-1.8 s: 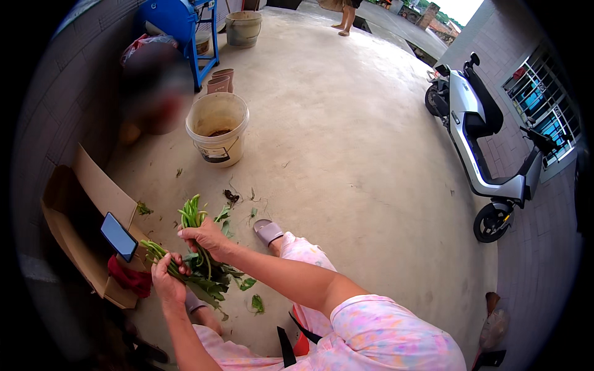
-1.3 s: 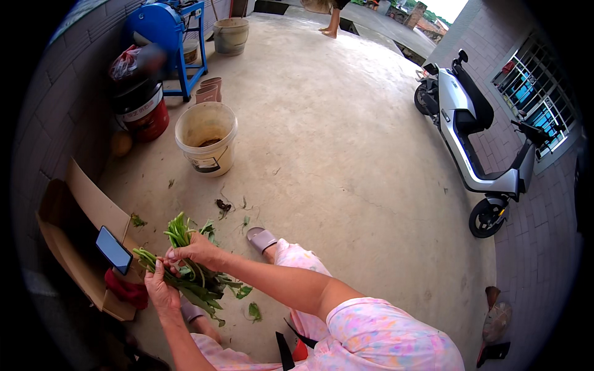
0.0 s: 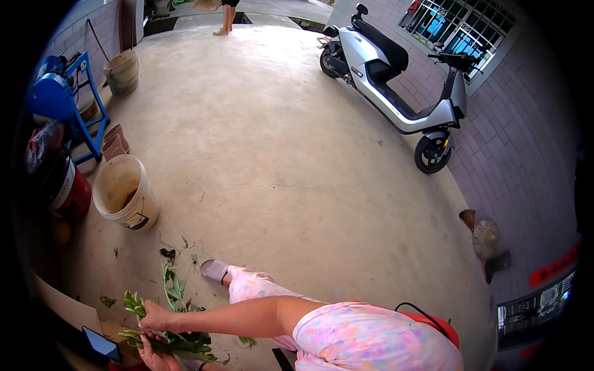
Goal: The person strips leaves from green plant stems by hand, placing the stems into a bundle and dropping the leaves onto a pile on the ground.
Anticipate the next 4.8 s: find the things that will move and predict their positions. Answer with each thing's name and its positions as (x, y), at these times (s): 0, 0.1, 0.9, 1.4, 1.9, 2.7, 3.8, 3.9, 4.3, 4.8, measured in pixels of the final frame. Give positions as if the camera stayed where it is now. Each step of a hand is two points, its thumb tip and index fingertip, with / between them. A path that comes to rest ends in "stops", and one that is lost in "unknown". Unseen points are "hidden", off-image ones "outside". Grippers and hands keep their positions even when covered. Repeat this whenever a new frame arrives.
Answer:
bunch of leafy green stems: (146, 315) (147, 313) (150, 326) (152, 328) (155, 326) (151, 319) (152, 315) (151, 316) (151, 311) (152, 309)
right hand: (140, 324)/(143, 322) (141, 322)/(143, 320) (153, 341)/(152, 338) (151, 340)/(153, 337) (150, 338)/(152, 336) (148, 332)/(151, 330) (153, 329)/(152, 326) (153, 329)/(152, 326) (151, 325)/(149, 321) (150, 322)/(149, 319)

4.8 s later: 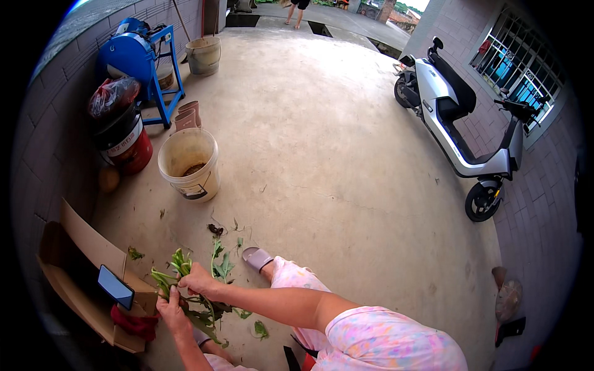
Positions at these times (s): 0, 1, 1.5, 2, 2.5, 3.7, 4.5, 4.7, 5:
right hand: (180, 283)/(179, 280) (182, 283)/(183, 283) (184, 281)/(183, 279) (184, 285)/(184, 284) (185, 286)/(185, 285) (183, 286)/(184, 288) stops

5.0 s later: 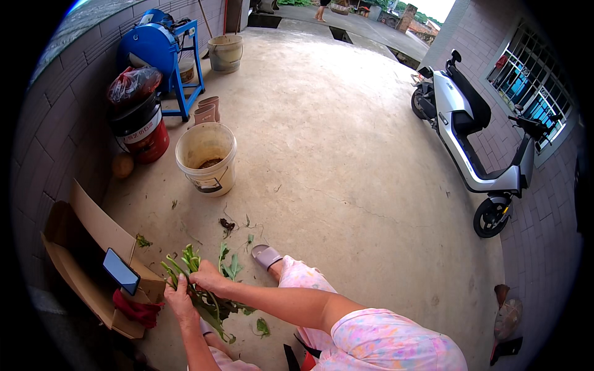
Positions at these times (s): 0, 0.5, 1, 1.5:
right hand: (188, 278)/(193, 281) (189, 279)/(191, 281) (188, 284)/(186, 282) (183, 288)/(171, 278)

